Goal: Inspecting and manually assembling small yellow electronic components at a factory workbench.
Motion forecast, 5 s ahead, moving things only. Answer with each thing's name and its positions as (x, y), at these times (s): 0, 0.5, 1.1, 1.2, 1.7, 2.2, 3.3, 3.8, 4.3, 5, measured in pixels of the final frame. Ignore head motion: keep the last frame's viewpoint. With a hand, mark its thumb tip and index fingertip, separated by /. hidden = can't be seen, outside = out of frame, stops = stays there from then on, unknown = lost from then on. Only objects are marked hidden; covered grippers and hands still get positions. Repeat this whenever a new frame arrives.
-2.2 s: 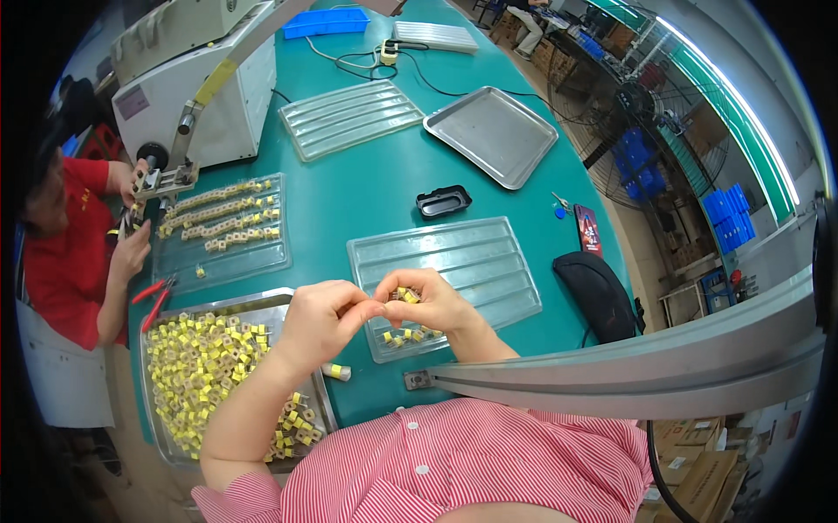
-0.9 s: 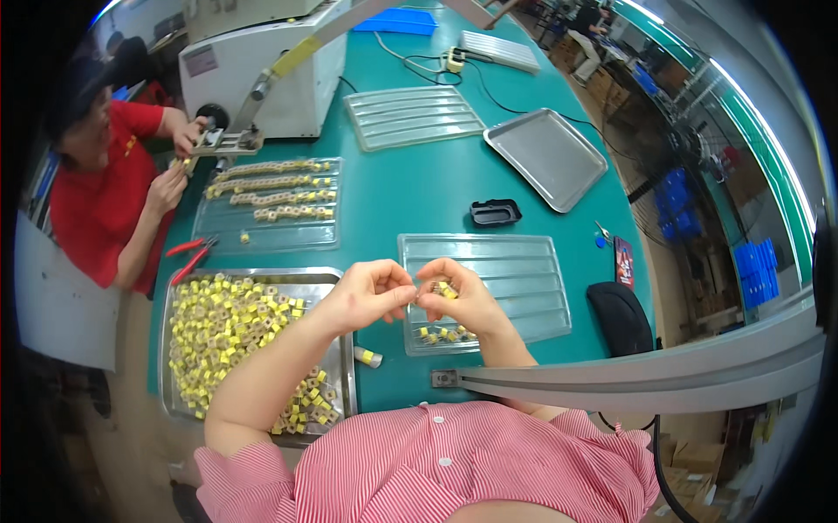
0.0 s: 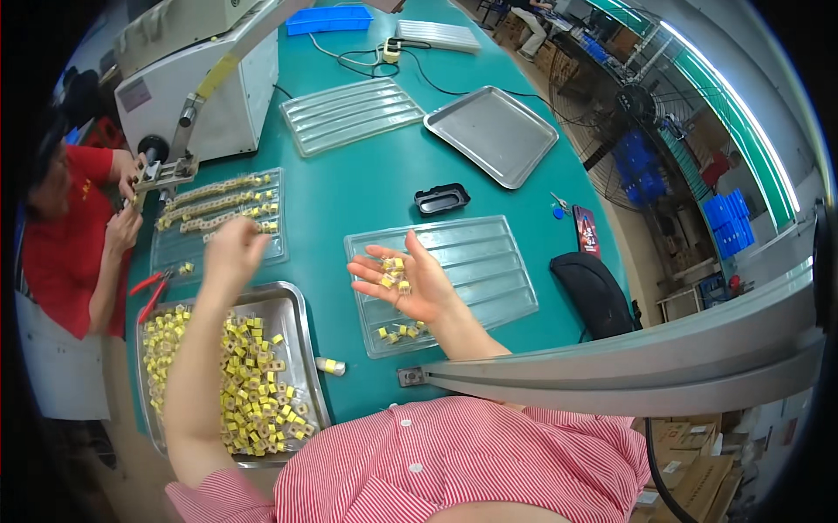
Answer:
handful of small yellow components: (394, 275) (394, 275) (395, 286) (398, 291) (403, 295) (405, 299) (407, 298) (412, 286) (413, 287) (414, 280)
small yellow component: hidden (378, 280) (383, 273) (377, 268) (377, 269) (379, 273) (386, 274) (390, 277) (392, 280) (395, 286)
left hand: (262, 243)/(248, 234) (391, 297)/(378, 281) (374, 277)/(369, 269) (368, 269)/(366, 260) (372, 283)/(368, 264) (374, 283)/(367, 272) (373, 277)/(373, 273) (379, 284)/(379, 272) (378, 286)/(378, 274) (388, 299)/(383, 291)
right hand: (411, 233)/(369, 249) (411, 235)/(372, 252) (396, 243)/(369, 257) (392, 249)/(369, 262) (389, 263)/(374, 266) (390, 267)/(375, 274) (395, 268)/(380, 266) (393, 271)/(386, 267) (399, 276)/(386, 273) (396, 284)/(391, 280)

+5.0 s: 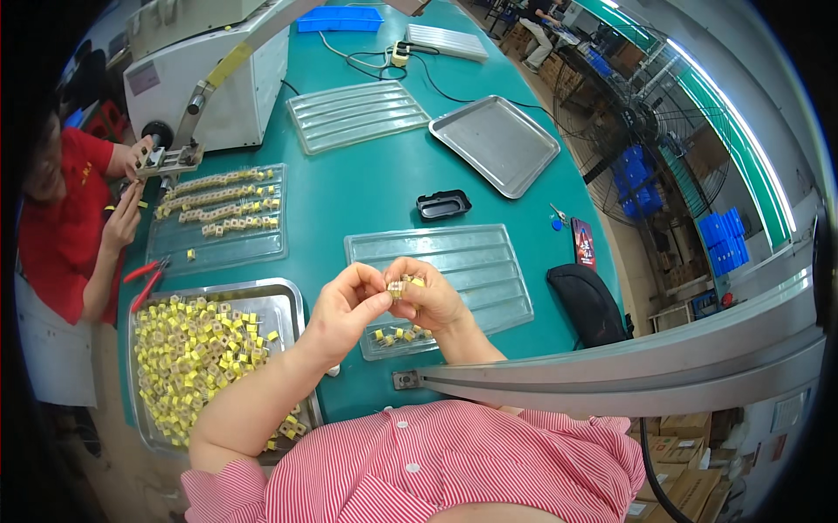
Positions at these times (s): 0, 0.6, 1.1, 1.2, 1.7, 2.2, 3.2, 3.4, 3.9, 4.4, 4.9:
small yellow component: (395, 288) (396, 287) (395, 289) (397, 289) (400, 291) (403, 293) (387, 275) (384, 273) (376, 282) stops
left hand: (389, 300)/(384, 291) (385, 295)/(380, 285) (383, 297)/(379, 288) (382, 296)/(379, 287) (386, 298)/(386, 295) (387, 294)/(387, 291) (379, 290)/(375, 271) (374, 290)/(373, 272) (368, 288)/(360, 282) (369, 282)/(368, 278) (369, 282)/(367, 277)
right hand: (397, 286)/(391, 281) (399, 282)/(390, 278) (399, 285)/(391, 278) (398, 287)/(393, 280) (401, 289)/(399, 280) (401, 287)/(399, 283) (393, 269)/(387, 264) (389, 272)/(388, 266) (378, 283)/(378, 277) stops

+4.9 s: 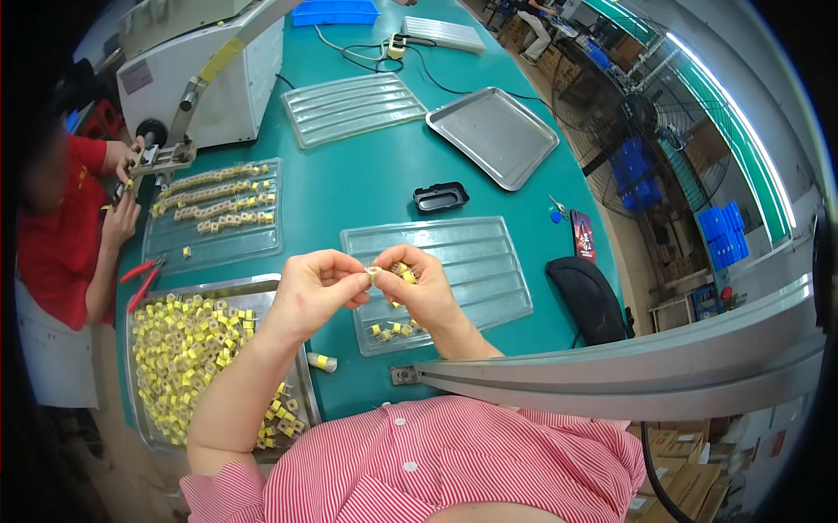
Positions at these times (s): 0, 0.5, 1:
handful of small yellow components: (405, 275) (409, 272) (411, 259)

